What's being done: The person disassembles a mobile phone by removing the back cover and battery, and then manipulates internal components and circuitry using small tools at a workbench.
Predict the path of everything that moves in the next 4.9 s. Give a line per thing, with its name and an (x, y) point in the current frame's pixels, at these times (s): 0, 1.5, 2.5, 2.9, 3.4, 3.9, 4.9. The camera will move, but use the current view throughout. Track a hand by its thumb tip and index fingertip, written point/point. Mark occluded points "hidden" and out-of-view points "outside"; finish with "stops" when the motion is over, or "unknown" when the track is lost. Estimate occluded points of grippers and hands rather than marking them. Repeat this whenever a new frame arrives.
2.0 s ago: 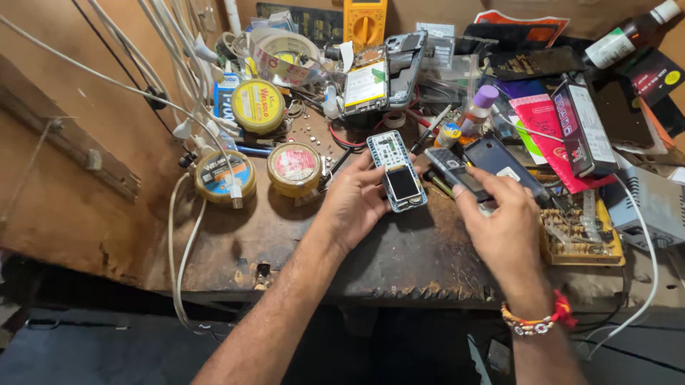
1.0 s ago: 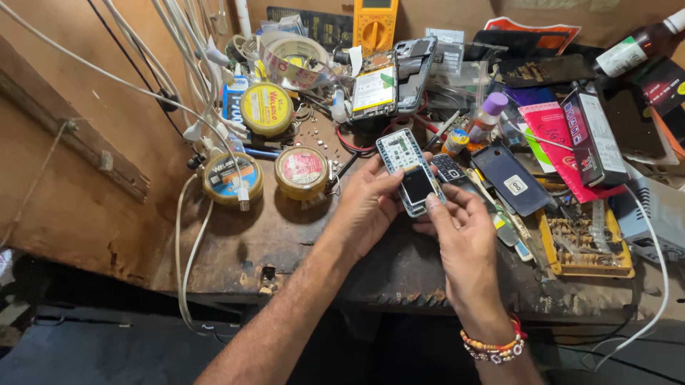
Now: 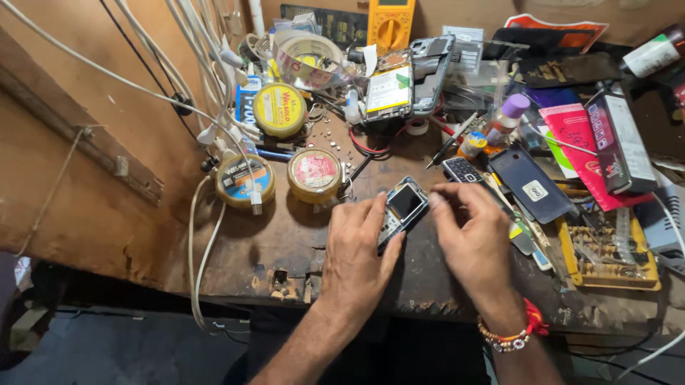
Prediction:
opened phone body with circuit board and screen: (397, 212) (393, 210) (392, 209) (393, 211) (390, 215) (391, 216) (416, 198)
left hand: (398, 237)/(382, 190) (396, 237)/(377, 193) (388, 240)/(372, 196) (394, 236)/(373, 202) (392, 237)/(359, 178) (390, 238)/(355, 177) (478, 246)/(495, 196)
right hand: (431, 199)/(436, 191) (395, 211)/(420, 189) (395, 234)/(418, 197) (425, 222)/(440, 195) (424, 222)/(433, 200) (432, 213)/(442, 193) (573, 238)/(582, 224)

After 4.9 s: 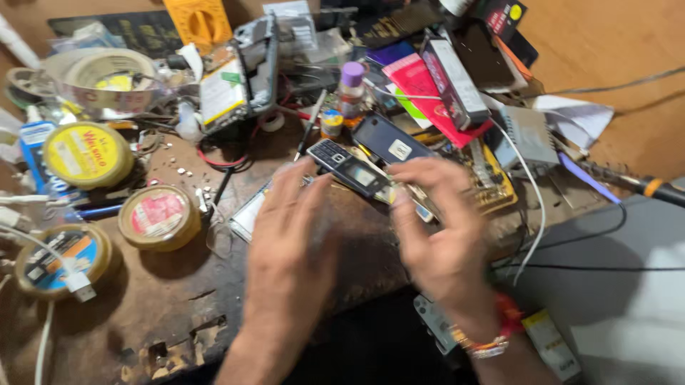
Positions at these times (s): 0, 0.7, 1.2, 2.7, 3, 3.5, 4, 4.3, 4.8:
opened phone body with circuit board and screen: (255, 212) (255, 212) (255, 212) (252, 195) (252, 195) (254, 188) (266, 190) stops
left hand: (331, 231)/(319, 180) (512, 202)/(540, 145) (476, 196)/(499, 141) (252, 229)/(197, 178) (254, 228)/(196, 179) (254, 223)/(199, 188) (252, 227)/(205, 189) stops
right hand: (398, 192)/(399, 177) (530, 153)/(524, 153) (533, 143)/(535, 140) (286, 206)/(264, 187) (296, 204)/(278, 192) (313, 177)/(317, 160) (309, 179)/(313, 160) stops

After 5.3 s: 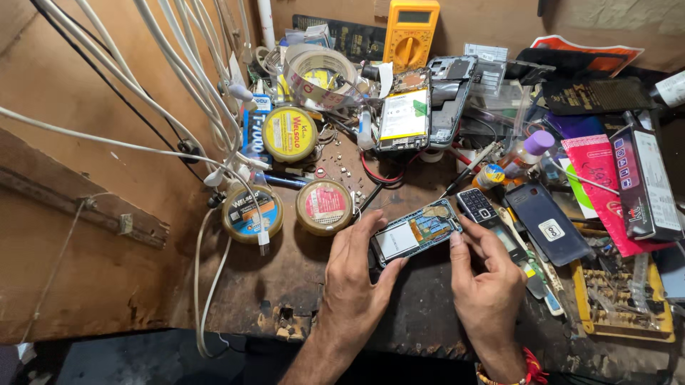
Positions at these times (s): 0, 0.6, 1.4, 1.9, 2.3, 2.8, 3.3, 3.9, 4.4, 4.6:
right hand: (455, 237)/(462, 218) (441, 239)/(451, 210) (447, 240)/(456, 223) (444, 241)/(453, 220) (446, 245)/(455, 222) (451, 241)/(459, 220) (444, 246)/(444, 222) (460, 240)/(461, 222) (445, 246)/(443, 225) (461, 242)/(461, 225)

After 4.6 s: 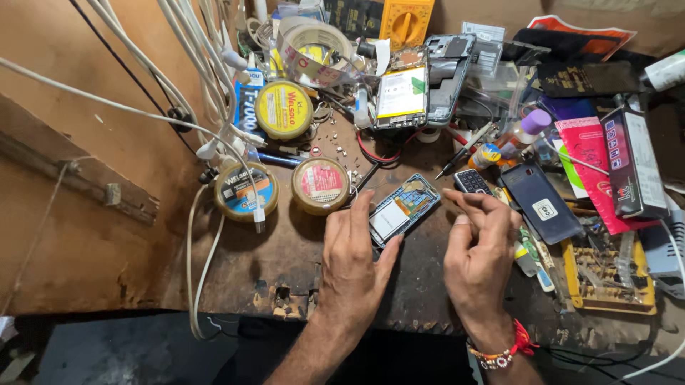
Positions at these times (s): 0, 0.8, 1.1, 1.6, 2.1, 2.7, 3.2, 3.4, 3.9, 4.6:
opened phone body with circuit board and screen: (404, 210) (405, 213) (406, 214) (405, 219) (419, 224) (426, 226) (420, 238) (424, 242) (421, 242) (408, 243)
dark blue phone back cover with white sticker: (541, 203) (541, 203) (541, 203) (541, 203) (541, 203) (541, 203) (520, 186) (519, 187) (535, 224) (547, 236)
left hand: (396, 241)/(368, 190) (396, 241)/(370, 192) (391, 241)/(370, 190) (392, 239)/(369, 194) (396, 242)/(382, 203) (414, 244)/(413, 227) (449, 259)/(456, 240) (447, 261)/(452, 242) (448, 261)/(451, 244) (492, 215)/(492, 201)
right hand: (457, 218)/(457, 201) (449, 224)/(456, 203) (446, 227)/(449, 209) (448, 227)/(451, 212) (449, 242)/(445, 223) (544, 231)/(546, 222) (515, 193)/(513, 185) (516, 185)/(513, 178) (512, 188)/(521, 172) (539, 210)/(546, 196)

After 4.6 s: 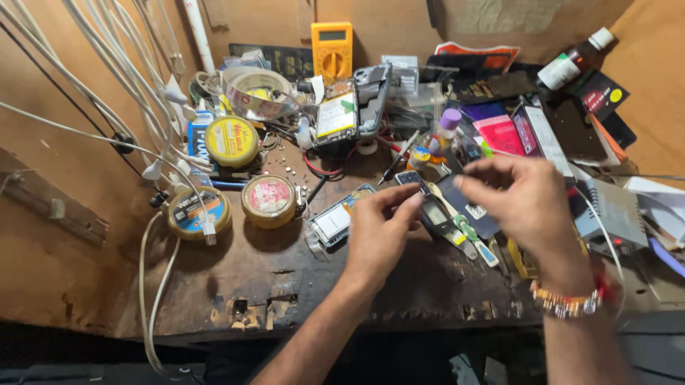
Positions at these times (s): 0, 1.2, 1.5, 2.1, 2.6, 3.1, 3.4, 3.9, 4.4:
thin orange pointed tool with black grip: hidden (432, 205) (421, 210) (414, 216) (413, 234) (484, 210) (530, 194) (511, 194) (449, 202)
small yellow and blue solder wire spool: (418, 157) (418, 157) (418, 157) (418, 157) (418, 157) (418, 157) (423, 147) (431, 126) (399, 219)
left hand: (421, 195)/(422, 186) (432, 204)/(446, 204) (419, 210)/(434, 209) (401, 206)/(420, 198) (399, 197)/(422, 216) (411, 157)/(409, 181) (428, 160)/(428, 137) (436, 138)/(432, 119) (405, 212)/(404, 202)
right hand: (461, 186)/(466, 174) (503, 179)/(449, 182) (493, 180)/(438, 194) (480, 180)/(422, 189) (473, 190)/(419, 195) (438, 189)/(425, 187) (502, 195)/(502, 182) (485, 198)/(490, 184) (419, 209)/(437, 203)

